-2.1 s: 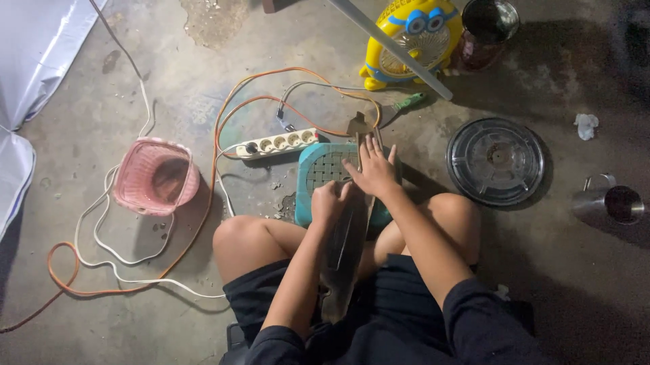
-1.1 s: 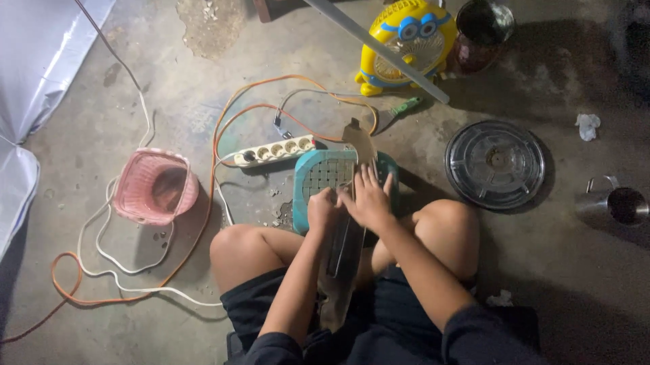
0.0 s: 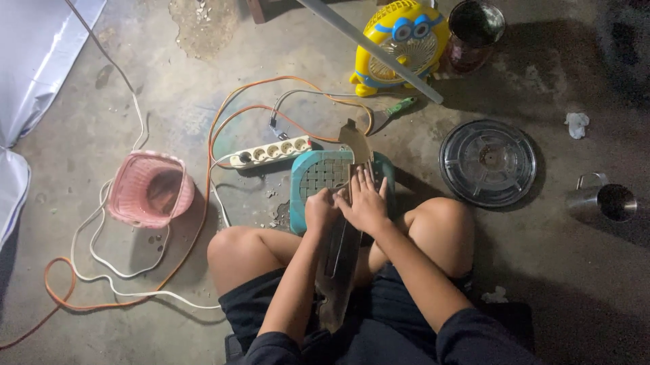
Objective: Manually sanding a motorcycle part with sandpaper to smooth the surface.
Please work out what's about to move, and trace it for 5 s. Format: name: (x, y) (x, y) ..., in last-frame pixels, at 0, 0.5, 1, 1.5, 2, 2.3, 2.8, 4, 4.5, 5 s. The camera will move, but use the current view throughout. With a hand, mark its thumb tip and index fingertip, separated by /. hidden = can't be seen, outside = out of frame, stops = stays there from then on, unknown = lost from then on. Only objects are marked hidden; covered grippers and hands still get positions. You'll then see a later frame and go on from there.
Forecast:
long dark motorcycle part: (343, 230) (347, 229) (347, 228) (348, 227) (347, 229) (342, 232) (338, 243) (346, 239) (346, 231) (347, 232)
small piece of sandpaper: (361, 173) (365, 163) (364, 159) (366, 164) (365, 160) (362, 185) (358, 197) (364, 186) (355, 143) (357, 144)
right hand: (336, 196)/(354, 177) (340, 178)/(358, 160) (338, 168)/(358, 157) (339, 178)/(361, 163) (337, 170)/(360, 157) (334, 202)/(357, 185) (327, 217)/(353, 197) (335, 204)/(358, 188) (340, 169)/(348, 143) (341, 174)/(352, 146)

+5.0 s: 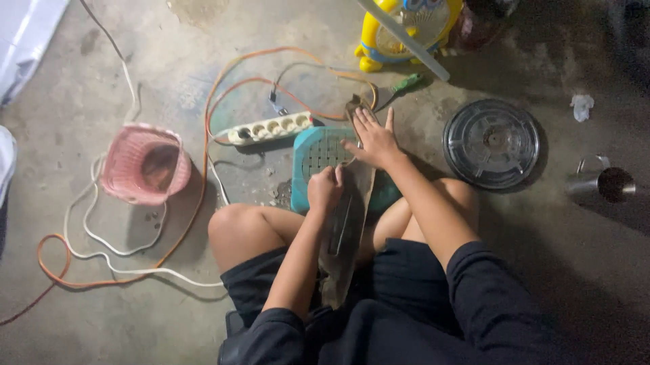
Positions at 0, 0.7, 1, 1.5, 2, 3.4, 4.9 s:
small piece of sandpaper: (360, 115) (360, 123) (366, 135) (362, 131) (355, 117) (364, 140) (358, 126)
right hand: (343, 146)/(354, 117) (340, 153)/(353, 122) (344, 164)/(359, 136) (341, 154)/(354, 129) (333, 141)/(347, 116) (340, 158)/(358, 140) (336, 142)/(351, 124)

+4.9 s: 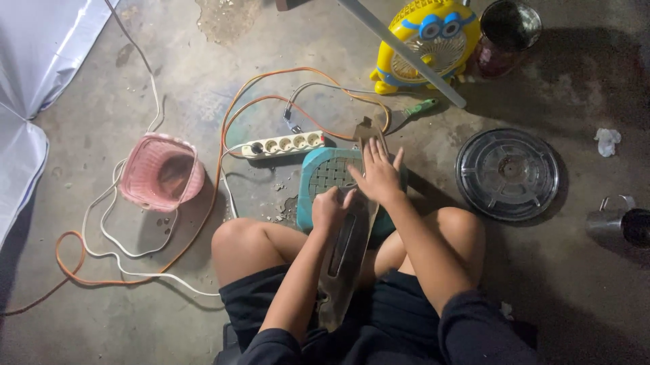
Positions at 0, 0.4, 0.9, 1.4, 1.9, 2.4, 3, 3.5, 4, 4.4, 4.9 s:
right hand: (349, 163)/(366, 146) (349, 162)/(366, 142) (354, 179)/(370, 158) (351, 172)/(370, 154) (350, 159)/(367, 140) (349, 160)/(365, 140) (355, 174)/(370, 154) (353, 165)/(368, 143) (349, 157)/(363, 135) (348, 158)/(364, 138) (349, 168)/(367, 147)

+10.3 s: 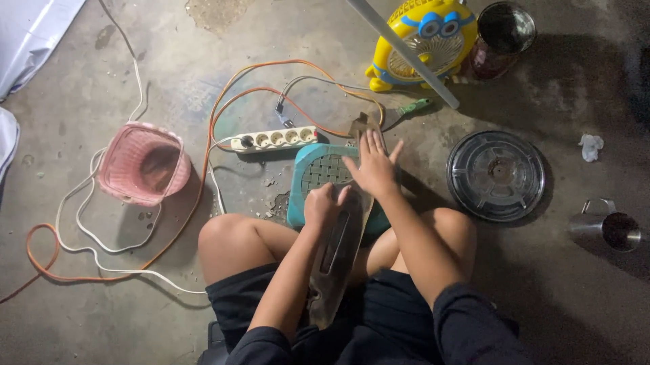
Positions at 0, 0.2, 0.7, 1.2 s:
small piece of sandpaper: (369, 139) (369, 141) (374, 152) (372, 155)
right hand: (343, 156)/(364, 135) (344, 158)/(363, 137) (348, 168)/(366, 147) (347, 173)/(365, 152)

